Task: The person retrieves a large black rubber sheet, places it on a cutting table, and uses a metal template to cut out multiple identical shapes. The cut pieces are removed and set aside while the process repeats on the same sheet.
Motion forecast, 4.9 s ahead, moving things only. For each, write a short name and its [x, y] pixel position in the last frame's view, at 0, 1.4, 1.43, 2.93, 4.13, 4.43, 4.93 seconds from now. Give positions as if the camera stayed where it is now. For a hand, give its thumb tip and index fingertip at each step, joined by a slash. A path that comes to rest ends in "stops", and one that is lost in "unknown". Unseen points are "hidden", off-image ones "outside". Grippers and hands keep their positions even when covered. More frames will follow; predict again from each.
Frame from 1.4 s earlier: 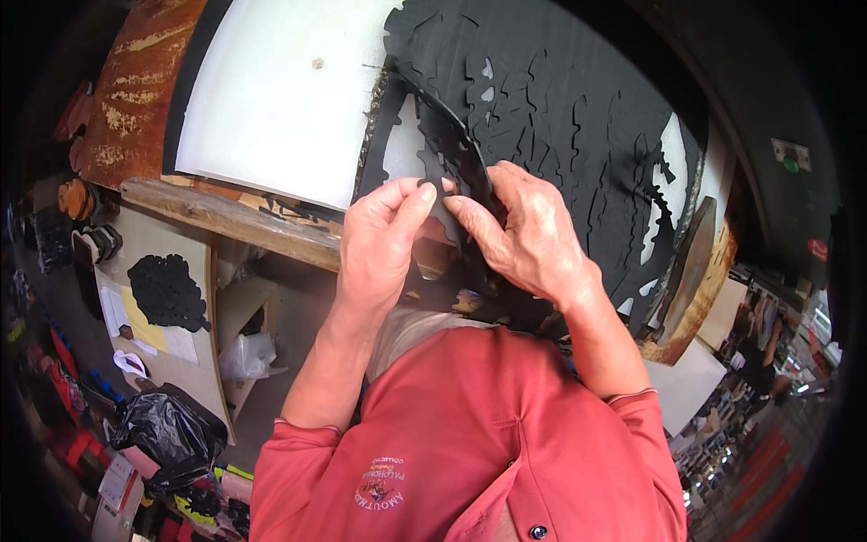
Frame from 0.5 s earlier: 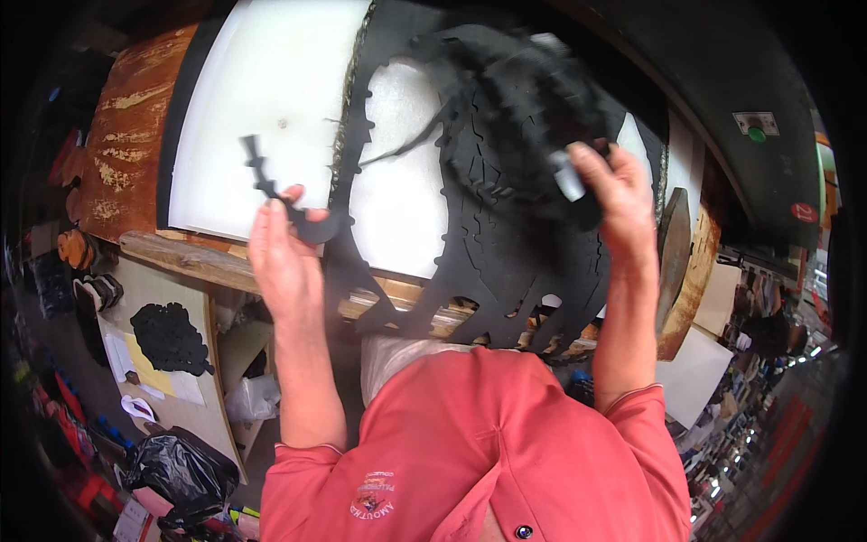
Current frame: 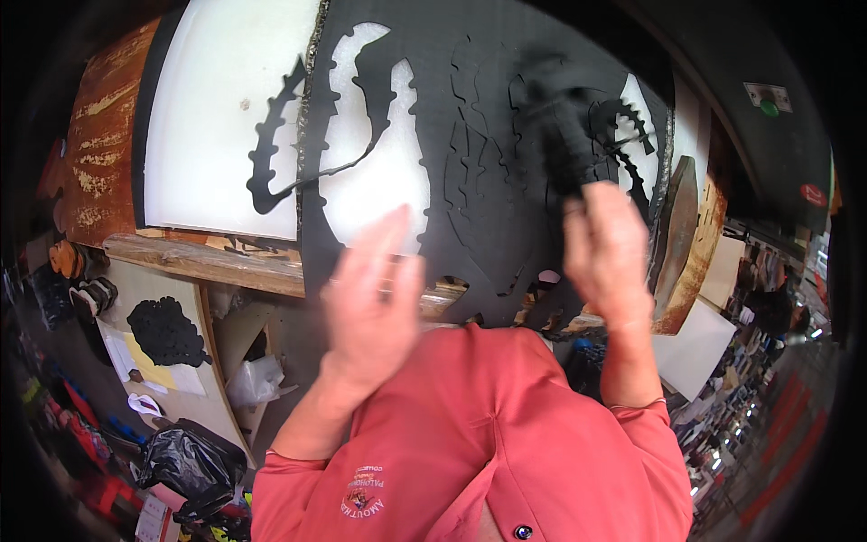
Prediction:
bunch of black rubber cut pieces: [566, 142] [505, 176] [504, 175] [660, 142] [578, 194] [564, 207] [604, 200]
notched black rubber scrap strip: hidden hidden hidden [381, 188] [406, 190] stops
left hand: [387, 260]/[376, 208] [513, 224]/[516, 225] [511, 223]/[516, 224] [373, 138]/[392, 151] [526, 269]/[517, 255] [548, 251]/[553, 249] [537, 240]/[536, 215]
right hand: [580, 211]/[585, 207] [522, 237]/[513, 233] [518, 241]/[508, 237] [676, 178]/[663, 185] [591, 264]/[600, 249] [573, 270]/[587, 250] [606, 251]/[602, 250]

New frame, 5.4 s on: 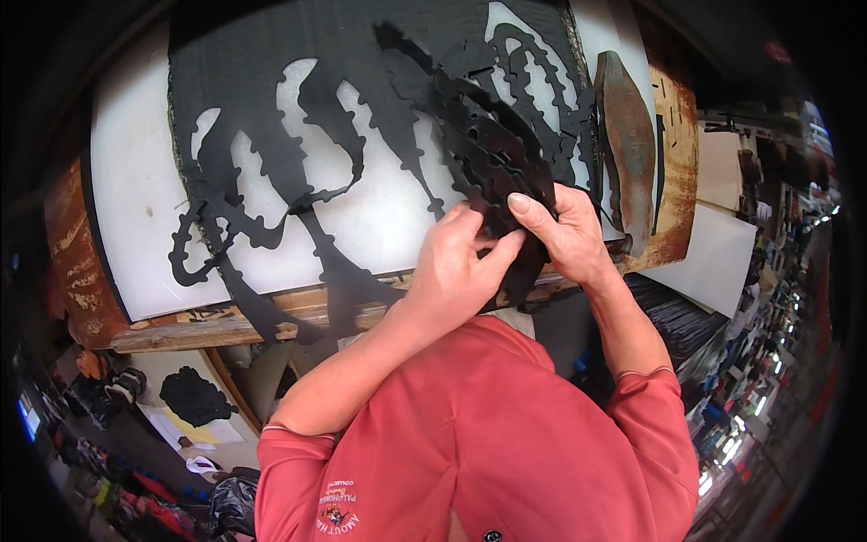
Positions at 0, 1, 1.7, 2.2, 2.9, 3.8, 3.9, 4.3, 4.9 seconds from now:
bunch of black rubber cut pieces: [490, 152] [471, 137] [579, 75] [732, 40] [420, 266] [399, 237] [385, 232] [361, 221] [264, 398]
notched black rubber scrap strip: hidden [460, 200] [460, 178] [451, 154] hidden hidden hidden hidden hidden
left hand: [516, 237]/[506, 206] [464, 217]/[461, 207] [438, 203]/[445, 197] [448, 207]/[439, 182] [124, 121]/outside [384, 319]/[364, 197] [378, 293]/[350, 204] [339, 279]/[323, 217] [256, 404]/[239, 382]
right hand: [510, 203]/[496, 208] [474, 218]/[507, 197] [601, 116]/[596, 119] [767, 84]/[760, 90] [544, 306]/[490, 246] [488, 155]/[370, 139] [475, 232]/[404, 94] [397, 234]/[390, 173] [339, 140]/[319, 118]

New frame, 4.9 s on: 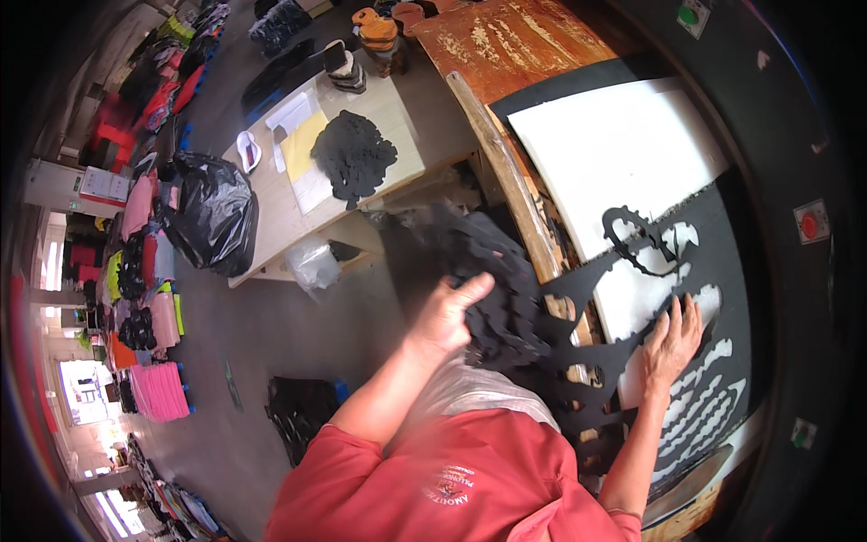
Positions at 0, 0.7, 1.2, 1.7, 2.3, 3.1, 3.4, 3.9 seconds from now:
bunch of black rubber cut pieces: [485, 285] [355, 159] [360, 149] stops
metal cutting template: [688, 485] [688, 485] [688, 485] [688, 485] [687, 473] [667, 466] [673, 467] [671, 477]
large black rubber sheet: [704, 318] [704, 318] [707, 337] [698, 312] [672, 334] [658, 336] stops
left hand: [484, 278]/[497, 256] [346, 138]/[345, 144] [332, 121]/[332, 124] [676, 239]/[689, 217] [659, 255]/[682, 228] [636, 231]/[664, 221] [641, 230]/[667, 222] [644, 235]/[673, 228]
right hand: [668, 318]/[679, 300] [701, 371]/[717, 359] [678, 358]/[692, 342] [627, 327]/[640, 317] [669, 468]/[692, 491] [650, 496]/[680, 477] [639, 443]/[676, 483] [652, 464]/[681, 485]

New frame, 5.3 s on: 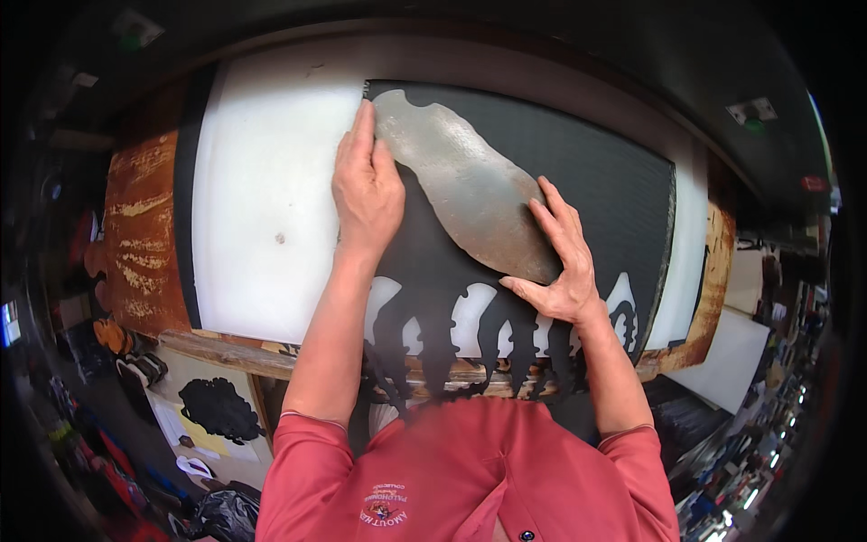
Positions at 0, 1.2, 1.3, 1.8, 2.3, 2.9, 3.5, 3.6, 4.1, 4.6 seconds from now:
metal cutting template: [463, 183] [514, 248] [514, 248] [514, 248] [514, 248] [514, 248] [462, 183] [472, 182] [505, 189] [615, 200]
left hand: [378, 144]/[367, 107] [462, 358]/[452, 368] [456, 344]/[444, 356] [462, 305]/[451, 318] [478, 334]/[468, 343] [478, 347]/[471, 359] [433, 229]/[411, 189] [433, 235]/[412, 195] [477, 233]/[454, 218] [451, 241]/[437, 252]
right hand: [507, 278]/[532, 197] [594, 263]/[600, 250] [640, 260]/[642, 254] [684, 297]/[677, 299] [612, 306]/[616, 313] [632, 299]/[634, 292] [490, 256]/[489, 174] [504, 258]/[505, 169] [527, 268]/[523, 177] [614, 262]/[604, 152]

